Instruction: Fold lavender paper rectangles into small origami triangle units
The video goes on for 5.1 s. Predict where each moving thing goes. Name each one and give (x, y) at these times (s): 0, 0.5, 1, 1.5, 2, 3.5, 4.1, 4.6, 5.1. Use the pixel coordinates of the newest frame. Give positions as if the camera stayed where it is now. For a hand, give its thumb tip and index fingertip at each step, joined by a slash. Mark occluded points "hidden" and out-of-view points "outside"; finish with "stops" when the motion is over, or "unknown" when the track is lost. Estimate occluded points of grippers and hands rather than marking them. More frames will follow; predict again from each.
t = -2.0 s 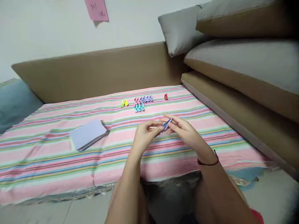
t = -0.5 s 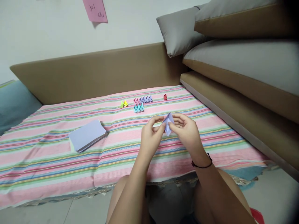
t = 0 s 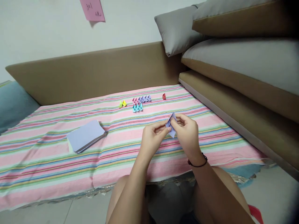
folded lavender origami unit: (171, 124) (170, 124) (168, 123) (168, 124) (169, 124) (158, 125) (164, 120) (168, 122) (168, 121)
left hand: (175, 129)/(172, 122) (173, 129)/(172, 122) (170, 128)/(170, 120) (168, 128)/(168, 121) (167, 129)/(170, 121) (165, 126)/(162, 123) (164, 123)/(160, 120) (165, 124)/(164, 122) (165, 123)/(163, 122)
right hand: (171, 118)/(168, 118) (170, 119)/(168, 119) (168, 120)/(168, 116) (167, 124)/(167, 116) (168, 120)/(167, 115) (162, 129)/(162, 114) (164, 122)/(166, 115) (165, 120)/(165, 123) (166, 120)/(165, 121)

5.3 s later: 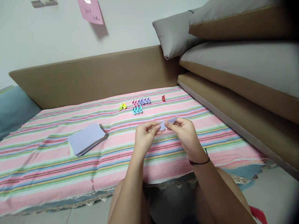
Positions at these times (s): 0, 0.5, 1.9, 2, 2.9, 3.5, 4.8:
folded lavender origami unit: (167, 123) (163, 124) (154, 124) (153, 122) (153, 110) (151, 101) hidden
left hand: (164, 126)/(164, 124) (165, 127)/(161, 122) (146, 118)/(146, 117) (145, 118)/(145, 117) (139, 121)/(142, 120) (142, 121)/(146, 122) (140, 122)/(145, 123)
right hand: (165, 122)/(165, 122) (164, 122)/(166, 124) (164, 127)/(160, 123) (164, 127)/(162, 125) (157, 111)/(158, 112) (153, 101)/(155, 100) unknown

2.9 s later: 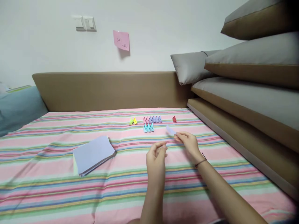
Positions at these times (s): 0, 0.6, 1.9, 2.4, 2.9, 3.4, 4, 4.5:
folded lavender origami unit: (171, 131) (163, 120) hidden (163, 120) stops
lavender paper sheet: (94, 154) (94, 154) (94, 154) (94, 154) (94, 154) (95, 152) (94, 154) (146, 170)
left hand: (165, 144)/(166, 143) (168, 144)/(171, 146) (167, 145)/(170, 147) (156, 144)/(160, 144) (132, 156)/(126, 149) (103, 159)/(100, 155) (97, 162)/(94, 158) (143, 166)/(133, 166)
right hand: (175, 132)/(176, 133) (166, 120)/(167, 119) unknown

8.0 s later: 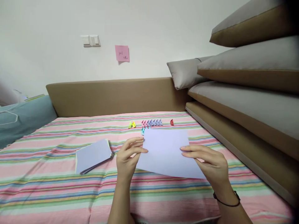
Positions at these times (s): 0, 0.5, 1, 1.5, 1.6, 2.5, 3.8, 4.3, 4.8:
lavender paper sheet: (167, 152) (146, 147) (155, 151) (166, 131) (164, 135) (169, 149) (174, 151) (174, 151) (169, 148)
left hand: (143, 149)/(146, 151) (146, 144)/(141, 135) (155, 144)/(150, 140) (170, 127)/(161, 122) (168, 128)/(162, 124) (177, 135)/(173, 135) (184, 138)/(179, 138) (184, 138)/(178, 136) (174, 132)/(167, 131)
right hand: (189, 155)/(184, 157) (161, 159)/(163, 150) (165, 153)/(169, 145) (178, 131)/(177, 129) (176, 133)/(175, 132) (180, 137)/(180, 136) (187, 137)/(184, 137) (187, 137)/(183, 134) (181, 141)/(177, 141)

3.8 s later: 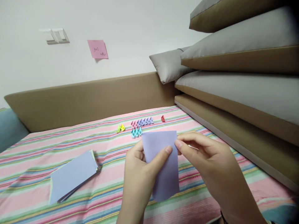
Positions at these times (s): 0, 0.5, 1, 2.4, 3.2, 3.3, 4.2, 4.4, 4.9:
lavender paper sheet: (162, 164) (162, 164) (156, 160) (158, 146) (158, 143) (158, 143) (158, 143) (158, 144) (161, 149)
left hand: (173, 145)/(167, 144) (173, 145)/(167, 142) (160, 138)/(153, 136) (166, 141)/(159, 138) (169, 142)/(159, 139) (169, 142)/(159, 139) (167, 142)/(160, 142) (166, 142)/(160, 141) (168, 144)/(163, 141)
right hand: (176, 142)/(173, 143) (177, 142)/(172, 139) (169, 148)/(166, 149) (165, 148)/(167, 149) (170, 149)/(170, 150) (170, 149)/(170, 150) (169, 145)/(170, 148) (172, 140)/(170, 145) (168, 144)/(169, 149)

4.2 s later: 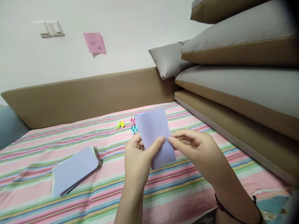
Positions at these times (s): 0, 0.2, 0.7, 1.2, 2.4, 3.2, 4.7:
lavender paper sheet: (156, 138) (157, 139) (160, 143) (161, 139) (161, 139) (154, 138) (159, 147)
left hand: (166, 137)/(159, 137) (165, 136)/(159, 136) (167, 139)/(162, 136) (169, 140)/(163, 135) (169, 142)/(163, 137) (161, 140)/(156, 139) (150, 138)/(149, 140)
right hand: (168, 139)/(169, 142) (171, 134)/(169, 140) (167, 138)/(168, 143) (168, 135)/(169, 140) (168, 134)/(169, 141) (168, 136)/(166, 141) (164, 139)/(165, 143)

